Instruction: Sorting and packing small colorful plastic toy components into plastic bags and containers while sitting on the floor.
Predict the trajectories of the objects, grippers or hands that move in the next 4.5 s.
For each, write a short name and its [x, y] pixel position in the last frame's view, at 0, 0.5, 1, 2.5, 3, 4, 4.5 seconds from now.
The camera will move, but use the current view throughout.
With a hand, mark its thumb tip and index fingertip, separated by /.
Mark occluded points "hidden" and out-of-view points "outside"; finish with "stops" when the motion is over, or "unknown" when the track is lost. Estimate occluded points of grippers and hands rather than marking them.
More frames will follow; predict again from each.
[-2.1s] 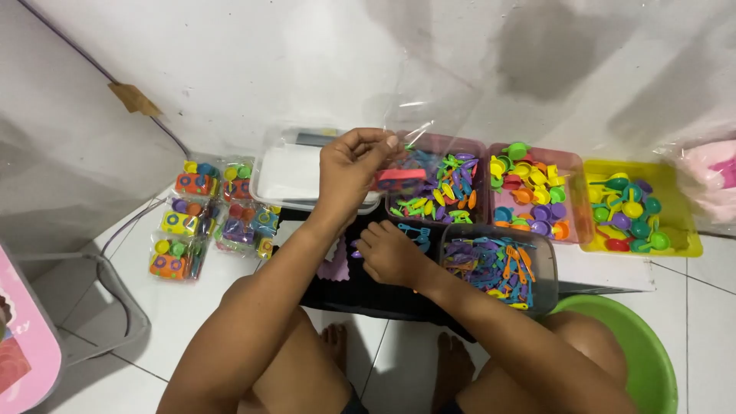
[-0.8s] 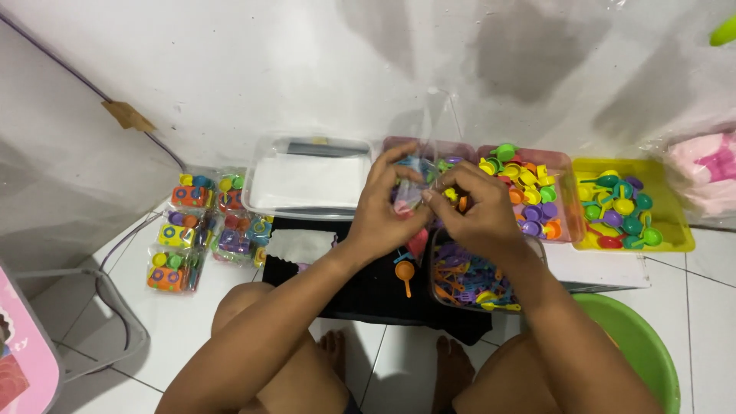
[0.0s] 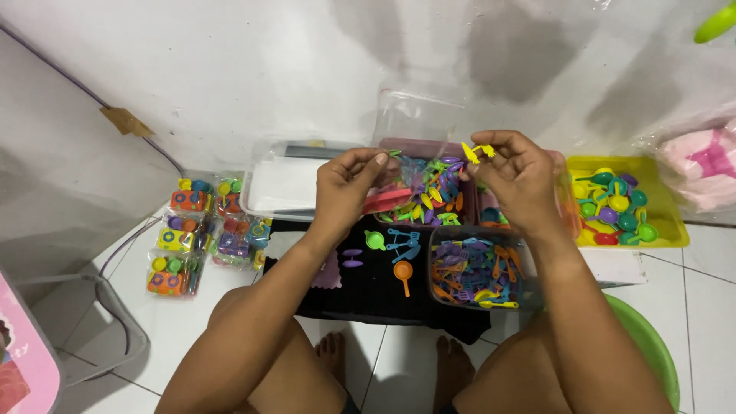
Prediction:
clear plastic bag: [412, 147] [428, 162] [433, 169] [412, 148] [424, 123] [428, 127] [431, 122]
pink toy stove: [385, 201] [389, 212] [401, 217] [400, 224] [405, 207] stops
pair of yellow toy carrots: [477, 152] [482, 140] [472, 136] [413, 205] [418, 184] stops
left hand: [381, 157]/[386, 152] [397, 174]/[400, 168] [410, 184]/[413, 177] [382, 157]/[388, 153] [407, 208]/[406, 193] [412, 210]/[409, 195] [411, 207]/[411, 183]
right hand: [468, 170]/[476, 141] [481, 151]/[496, 126] [476, 152]/[483, 142] [425, 219]/[419, 205] [426, 198]/[427, 183] [417, 189]/[421, 189] [421, 178]/[423, 175]

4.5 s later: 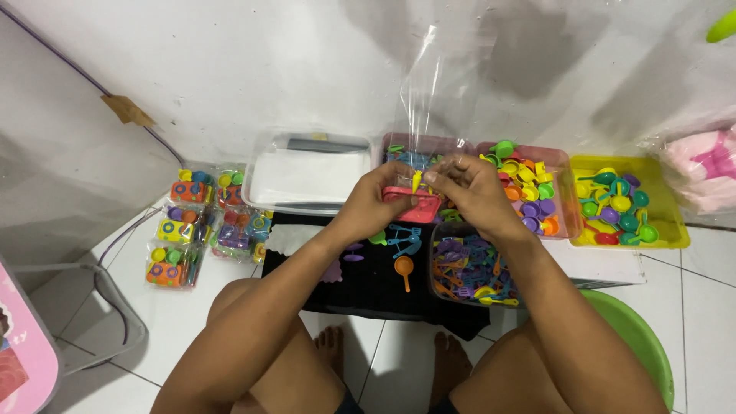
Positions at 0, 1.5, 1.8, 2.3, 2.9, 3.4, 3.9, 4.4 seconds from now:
clear plastic bag: [437, 120] [474, 125] [459, 122] [460, 126] [461, 123] [459, 121] [454, 122] [438, 113]
pair of yellow toy carrots: [419, 181] [427, 183] [429, 181] [429, 184] [427, 182] [426, 186] [423, 189] [421, 199]
left hand: [415, 204]/[415, 180] [411, 203]/[419, 188] [410, 193]/[418, 183] [405, 188]/[413, 183] [407, 185]/[415, 174] [414, 183]/[415, 179] stops

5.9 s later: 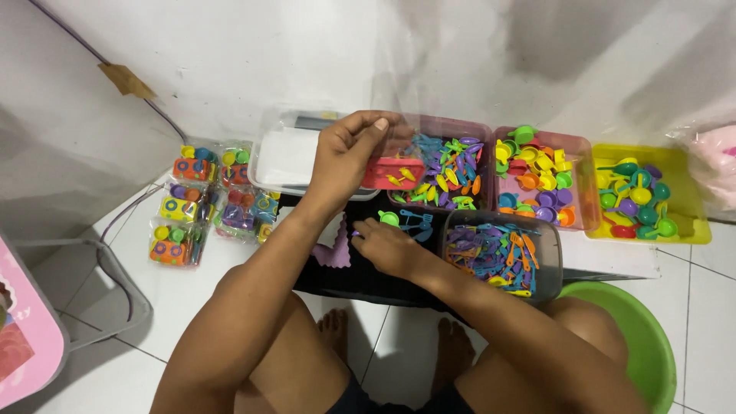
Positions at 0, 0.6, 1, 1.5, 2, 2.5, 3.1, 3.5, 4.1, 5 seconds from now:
clear plastic bag: [403, 101] [411, 96] [412, 100] [449, 168] [444, 150] [441, 158] [440, 147] [437, 154] [433, 153] [427, 173]
pink toy stove: [392, 174] [397, 176] [401, 180] [421, 209] [420, 203] [411, 199] [414, 203] [412, 209] [422, 207] [403, 215]
pair of yellow toy carrots: [400, 177] [404, 179] [408, 185] [427, 213] [427, 206] hidden hidden hidden hidden [407, 223]
pair of purple toy eggplants: [357, 235] [388, 214] [420, 193] [481, 153] [477, 148] [539, 101] [476, 111] [457, 123] [442, 115] [448, 138]
left hand: [381, 123]/[397, 117] [389, 130]/[403, 123] [390, 134]/[405, 132] [426, 175]/[441, 164] [410, 142]/[425, 133] [415, 153]/[427, 144] [420, 156]/[435, 146] [419, 153]/[430, 136] [411, 146]/[423, 132] [413, 156]/[420, 154]
right hand: [370, 246]/[359, 240] [372, 237]/[372, 247] [471, 203]/[464, 210] [481, 150]/[481, 149] [476, 154]/[477, 146] [536, 117]/[558, 90] [476, 110]/[479, 93] [464, 124]/[467, 109] [472, 112]/[492, 61] [449, 141]/[452, 121]

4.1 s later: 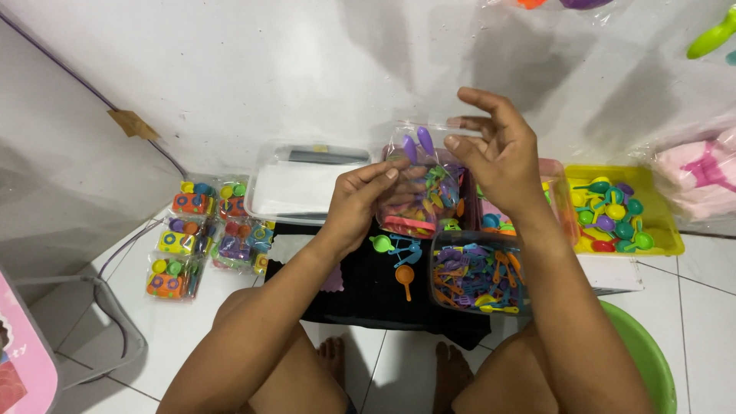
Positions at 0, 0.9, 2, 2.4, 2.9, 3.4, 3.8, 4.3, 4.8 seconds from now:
clear plastic bag: [416, 177] [411, 195] [414, 196] [410, 188] [428, 193] [423, 169] [421, 157] [415, 154] [404, 146]
pink toy stove: [408, 227] [391, 235] [392, 236] [394, 230] [420, 243] [421, 234] [421, 229] [416, 221] [413, 220]
pair of yellow toy carrots: hidden [395, 242] hidden hidden [426, 246] [430, 238] [430, 230] [428, 223] [426, 220]
pair of purple toy eggplants: [417, 144] [424, 163] [430, 184] [419, 170] [430, 176] [423, 189] [423, 183] [420, 177] [413, 178]
left hand: [395, 171]/[406, 158] [398, 180]/[404, 178] [400, 182]/[413, 175] [386, 171]/[400, 161] [410, 214]/[428, 197] [408, 202]/[420, 183] [414, 201]/[422, 181] [409, 192]/[413, 173] [395, 167]/[402, 160]
right hand: [448, 139]/[462, 95] [429, 166]/[431, 148] [438, 147]/[430, 157] [427, 171]/[429, 154] [450, 158]/[451, 147] [438, 189]/[438, 171] [440, 174]/[440, 165] [435, 186]/[433, 168] [422, 196]/[427, 167]

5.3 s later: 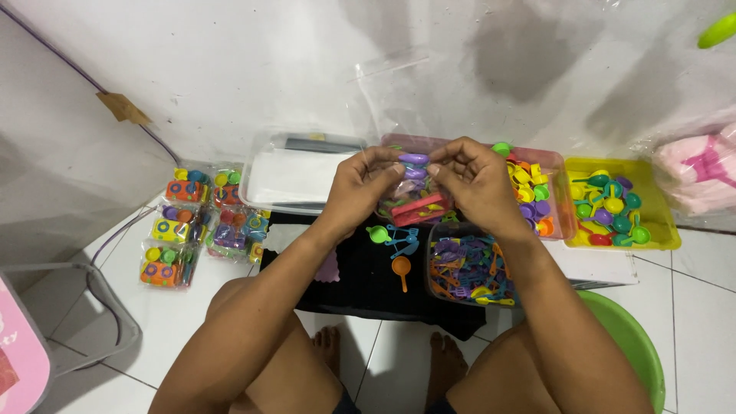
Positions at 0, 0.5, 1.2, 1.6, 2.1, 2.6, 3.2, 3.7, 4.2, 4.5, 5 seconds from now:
clear plastic bag: [405, 138] [407, 148] [411, 139] [417, 140] [426, 141] [446, 127] [445, 121] [436, 119] [438, 119] [434, 117] [428, 118]
pink toy stove: [419, 209] [427, 211] [411, 205] [414, 211] [415, 212] [425, 210] [428, 205] [429, 203] [429, 205] [428, 200] [429, 198]
pair of purple toy eggplants: [414, 166] [415, 171] [413, 159] [414, 164] [420, 163] [427, 175] [427, 170] [428, 172] stops
left hand: [401, 170]/[401, 158] [411, 185]/[407, 163] [408, 168]/[402, 151] [404, 160]/[411, 152] [403, 178]/[412, 161] [409, 203]/[418, 184] [409, 199]/[416, 182] [409, 194]/[417, 182] [410, 191]/[416, 180] [411, 191]/[418, 177] [413, 192]/[418, 168]
right hand: [432, 171]/[434, 157] [430, 172]/[434, 165] [427, 165]/[431, 157] [429, 167]/[431, 156] [437, 158]/[435, 149] [457, 148]/[454, 144] [444, 160]/[444, 159] [444, 157]/[447, 156] [442, 159]/[446, 155] [438, 161]/[445, 156] [443, 155]/[443, 157]

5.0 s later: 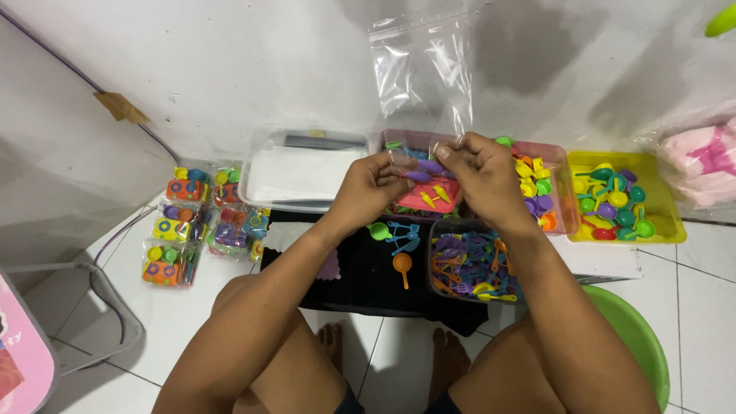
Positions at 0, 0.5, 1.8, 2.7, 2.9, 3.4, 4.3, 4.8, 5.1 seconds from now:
clear plastic bag: [425, 113] [441, 111] [429, 96] [453, 102] [449, 104] [457, 105] [426, 102] [445, 105] [439, 106]
pink toy stove: [428, 193] [431, 189] [429, 174] [427, 184] stops
pair of yellow toy carrots: [435, 197] [438, 192] [432, 181] [429, 190] [435, 192] [436, 196] [436, 183] [432, 190] [432, 189]
left hand: [411, 188]/[417, 163] [416, 193]/[418, 167] [403, 170]/[409, 152] [402, 155]/[416, 154] [403, 163]/[411, 161] [407, 161]/[416, 159] [404, 160]/[413, 158] [408, 171]/[415, 161] [417, 172]/[419, 166]
right hand: [441, 150]/[442, 152] [447, 147]/[446, 147] [439, 171]/[448, 147] [431, 180]/[439, 157] [433, 171]/[437, 157] [431, 182]/[440, 162] [434, 162]/[442, 141] [431, 176]/[440, 160] [433, 162]/[438, 153]

